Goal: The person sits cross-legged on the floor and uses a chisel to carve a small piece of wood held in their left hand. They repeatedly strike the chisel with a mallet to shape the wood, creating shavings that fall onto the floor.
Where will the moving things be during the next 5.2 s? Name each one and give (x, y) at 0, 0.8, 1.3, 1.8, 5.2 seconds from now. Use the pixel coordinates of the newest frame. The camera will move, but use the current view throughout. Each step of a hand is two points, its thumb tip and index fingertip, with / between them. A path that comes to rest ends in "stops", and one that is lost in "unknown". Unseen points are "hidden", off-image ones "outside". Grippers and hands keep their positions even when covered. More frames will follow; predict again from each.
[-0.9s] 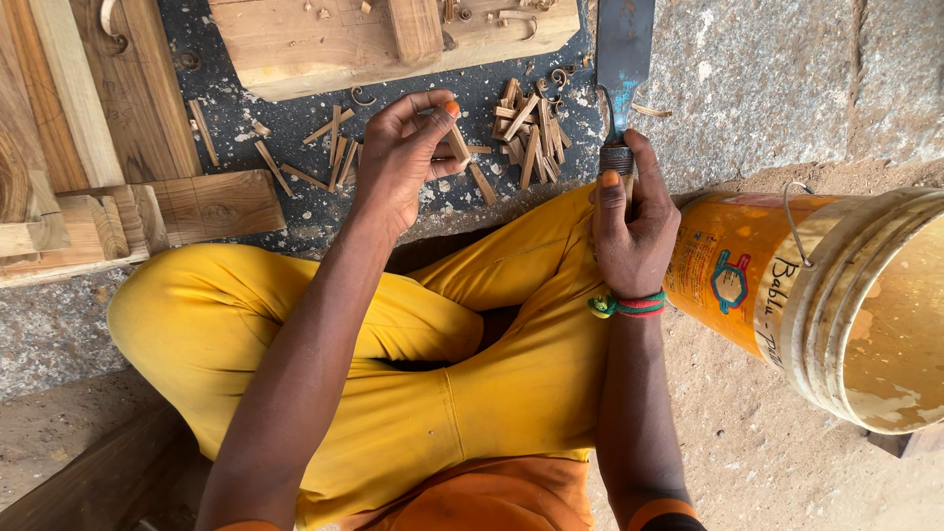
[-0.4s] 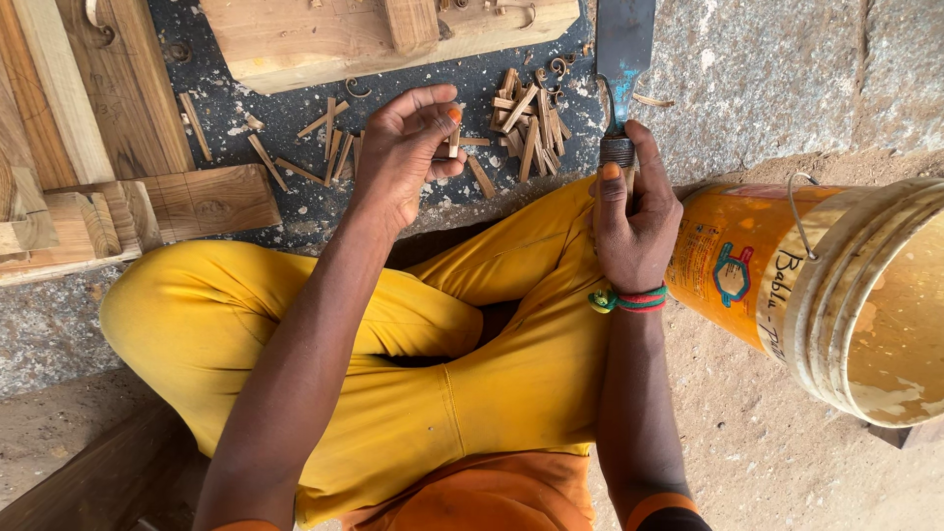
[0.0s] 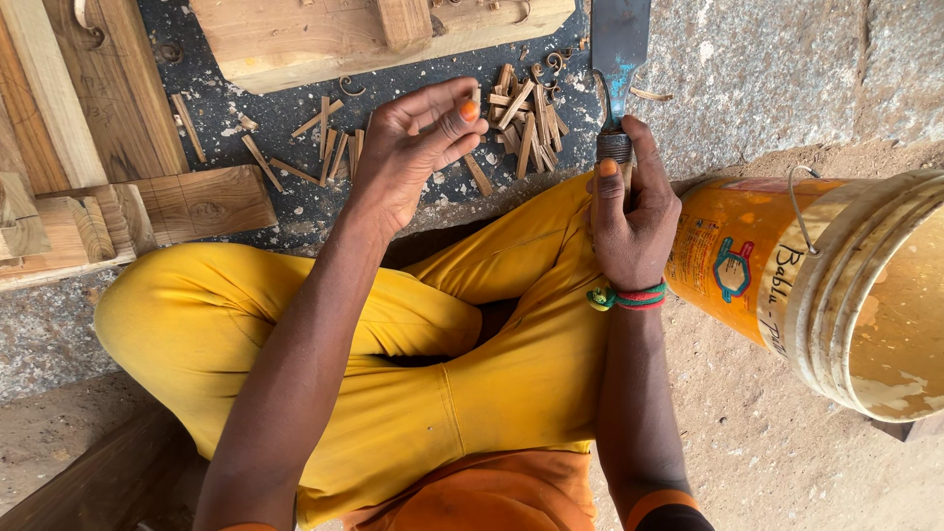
wide-bladed chisel with wooden handle: (617, 83) (613, 73) (609, 77) (605, 77) (487, 137)
small pale wooden peg: (476, 102) (450, 72) (463, 90) (447, 108) hidden
left hand: (471, 114)/(474, 91) (439, 75)/(455, 51) (454, 94)/(465, 74) (417, 68)/(428, 91) unknown
right hand: (606, 163)/(629, 123) (605, 161)/(624, 123) (599, 159)/(618, 122) (597, 158)/(616, 122) (481, 228)/(508, 176)

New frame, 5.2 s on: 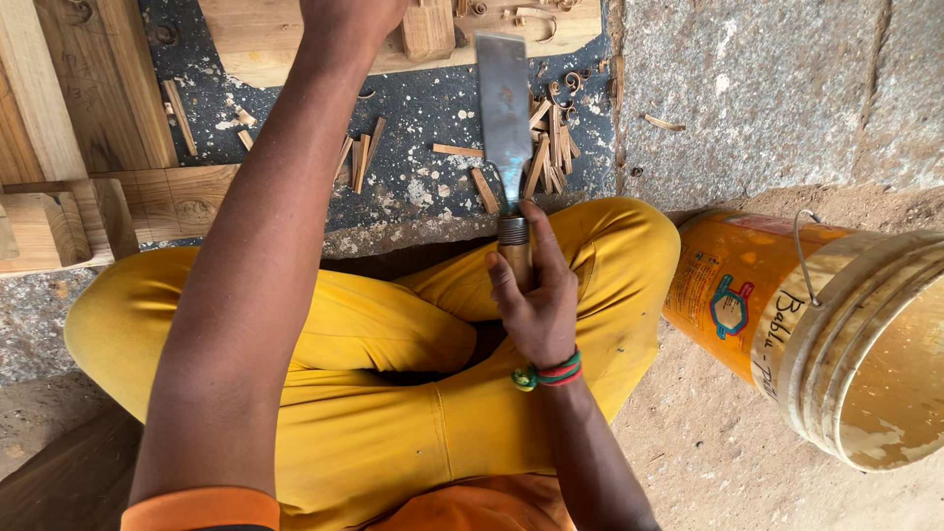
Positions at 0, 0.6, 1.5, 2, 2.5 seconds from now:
wide-bladed chisel with wooden handle: (507, 159) (462, 144) (460, 143) (450, 118) (437, 77)
right hand: (493, 255)/(525, 201) (462, 228)/(478, 178) (455, 222)/(471, 170) (436, 193)/(443, 153) (425, 106)/(425, 67)

